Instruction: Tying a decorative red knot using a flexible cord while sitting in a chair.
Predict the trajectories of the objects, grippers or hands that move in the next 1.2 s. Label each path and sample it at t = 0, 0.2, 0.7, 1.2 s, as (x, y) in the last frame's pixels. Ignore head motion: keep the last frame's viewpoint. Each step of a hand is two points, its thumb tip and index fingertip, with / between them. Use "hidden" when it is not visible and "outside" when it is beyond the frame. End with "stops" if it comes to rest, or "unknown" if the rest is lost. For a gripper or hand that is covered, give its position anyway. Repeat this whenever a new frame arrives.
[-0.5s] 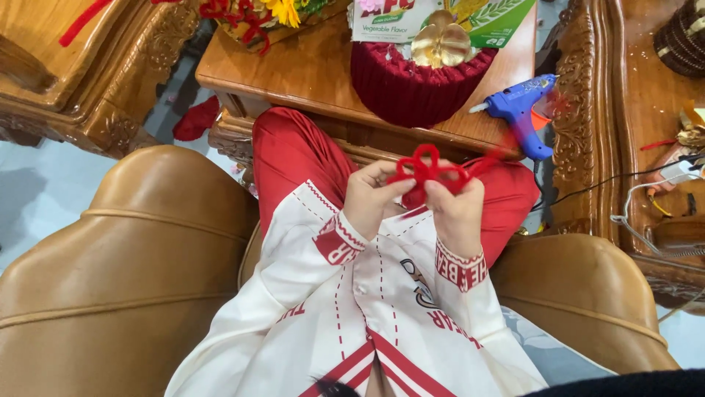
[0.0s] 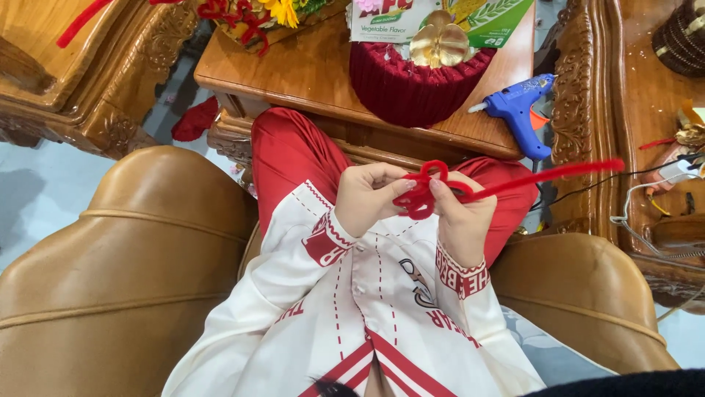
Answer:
left hand: (417, 182)/(416, 175) (414, 179)/(414, 171) (409, 183)/(408, 161) (402, 183)/(406, 153)

